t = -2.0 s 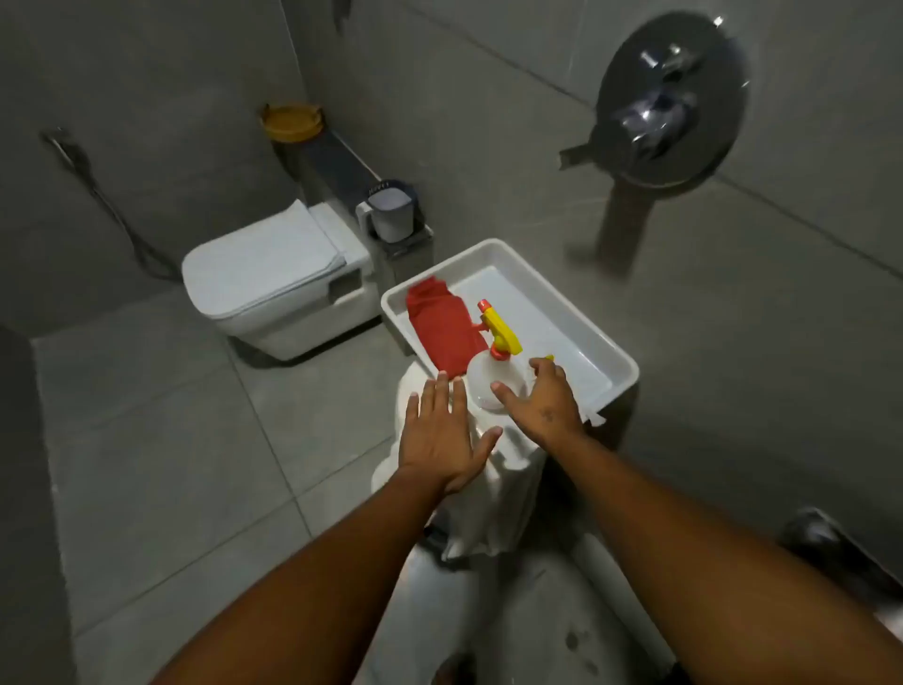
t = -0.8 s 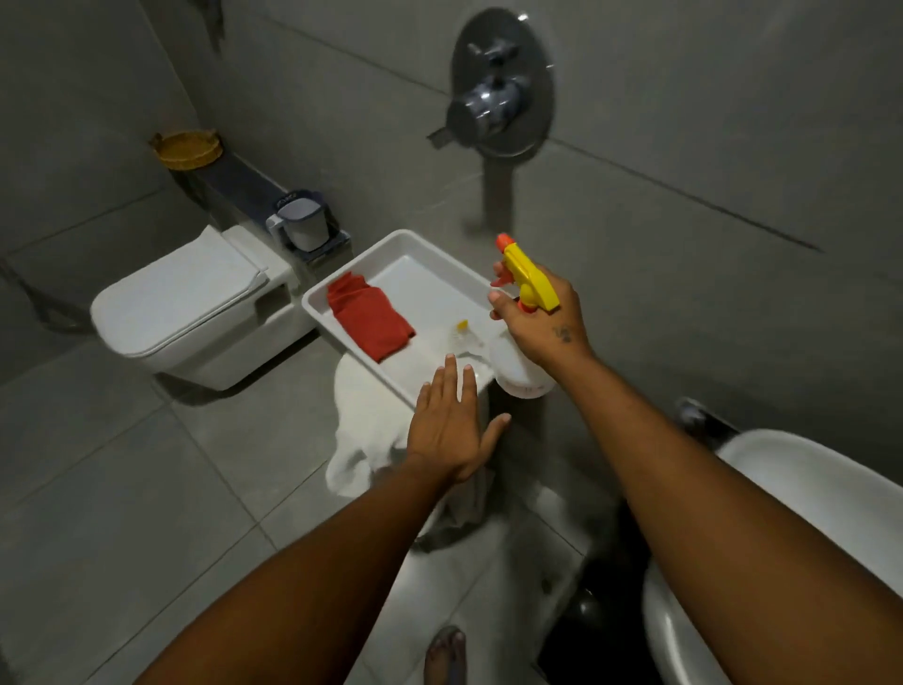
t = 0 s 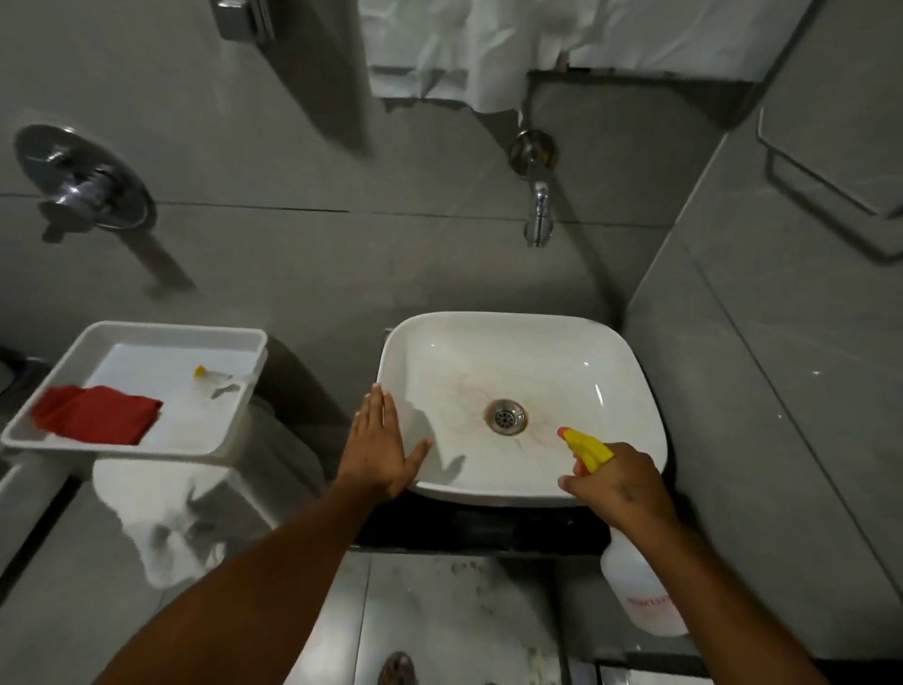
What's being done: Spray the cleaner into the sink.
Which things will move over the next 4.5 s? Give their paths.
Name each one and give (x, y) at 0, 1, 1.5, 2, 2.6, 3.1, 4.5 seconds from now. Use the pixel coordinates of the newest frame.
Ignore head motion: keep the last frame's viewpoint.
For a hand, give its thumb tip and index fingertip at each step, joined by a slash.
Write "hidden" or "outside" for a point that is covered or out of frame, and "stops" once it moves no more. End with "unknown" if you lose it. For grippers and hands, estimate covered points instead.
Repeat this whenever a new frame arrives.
spray bottle with yellow trigger head: (629, 551) (569, 468) (642, 482) (646, 567) (629, 516) (576, 496) (626, 557)
right hand: (558, 478)/(558, 437) (506, 415)/(518, 390) (570, 429)/(587, 402) (569, 488)/(591, 450) (572, 439)/(600, 430) (512, 425)/(540, 411) (560, 469)/(583, 451)

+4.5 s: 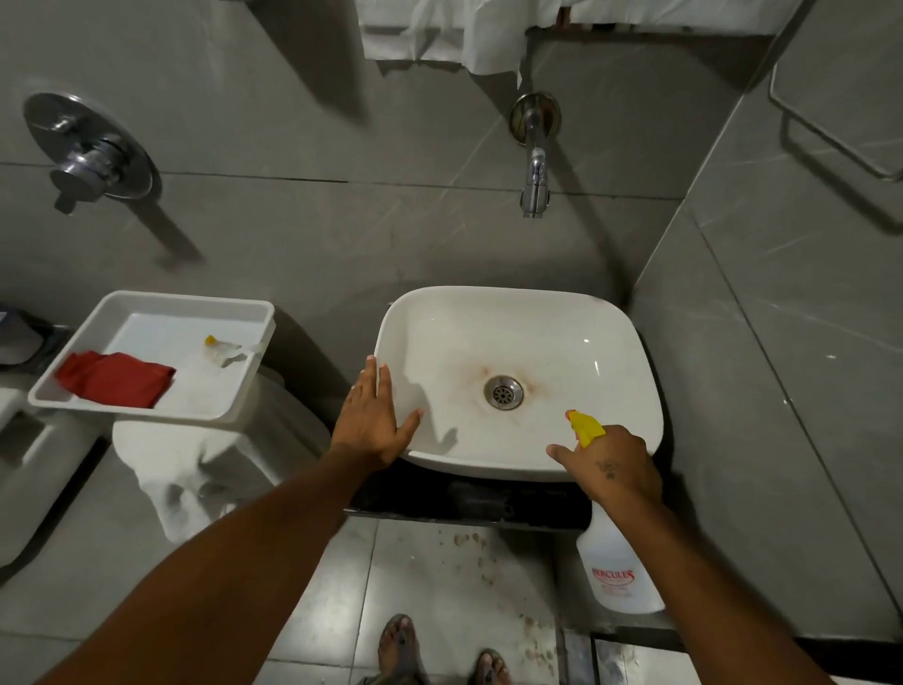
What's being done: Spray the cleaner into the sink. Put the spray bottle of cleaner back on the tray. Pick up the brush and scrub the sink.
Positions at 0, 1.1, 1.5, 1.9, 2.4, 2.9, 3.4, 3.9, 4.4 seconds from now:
spray bottle with yellow trigger head: (610, 530) (150, 355) (154, 363) (173, 366) stops
white scrub brush with yellow tip: (229, 352) (229, 352) (229, 352) (203, 343) (227, 302) (458, 387) (469, 384) (501, 408) (557, 384)
left hand: (422, 408)/(382, 363) (205, 404)/(171, 400) (209, 408)/(176, 403) (209, 406)/(174, 401) (253, 387)/(225, 378) (416, 392)/(375, 362) (410, 389)/(376, 356) stops
right hand: (548, 442)/(574, 426) (136, 349)/(140, 337) (144, 378)/(162, 346) (238, 348)/(241, 349) (265, 310)/(262, 308) (484, 397)/(483, 399) (490, 413)/(486, 407) (525, 429)/(521, 430) (570, 408)/(569, 411)

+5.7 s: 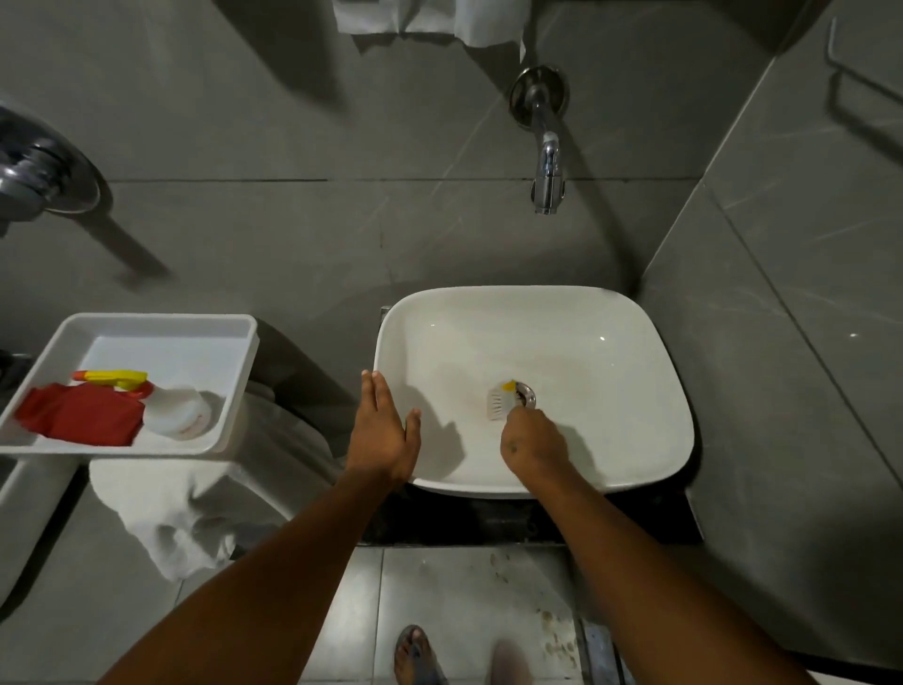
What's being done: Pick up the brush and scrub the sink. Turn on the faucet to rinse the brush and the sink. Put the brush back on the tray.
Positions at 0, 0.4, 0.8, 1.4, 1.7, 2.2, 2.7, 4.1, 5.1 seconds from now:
white scrub brush with yellow tip: (506, 403) (559, 340) (556, 311) (544, 314) (543, 335) (528, 348) (530, 364) (322, 322) (186, 366)
left hand: (420, 408)/(376, 373) (503, 265)/(473, 242) (568, 182)/(560, 193) (561, 189)/(554, 209) (559, 194)/(555, 208) (560, 198)/(553, 208) (557, 198)/(554, 206) (300, 382)/(272, 372) (227, 433)/(205, 426)
right hand: (519, 428)/(516, 425) (581, 375)/(569, 364) (570, 337)/(569, 325) (564, 346)/(559, 329) (558, 352)/(565, 353) (553, 343)/(559, 361) (559, 369)/(557, 377) (349, 337)/(345, 331) (213, 373)/(214, 359)

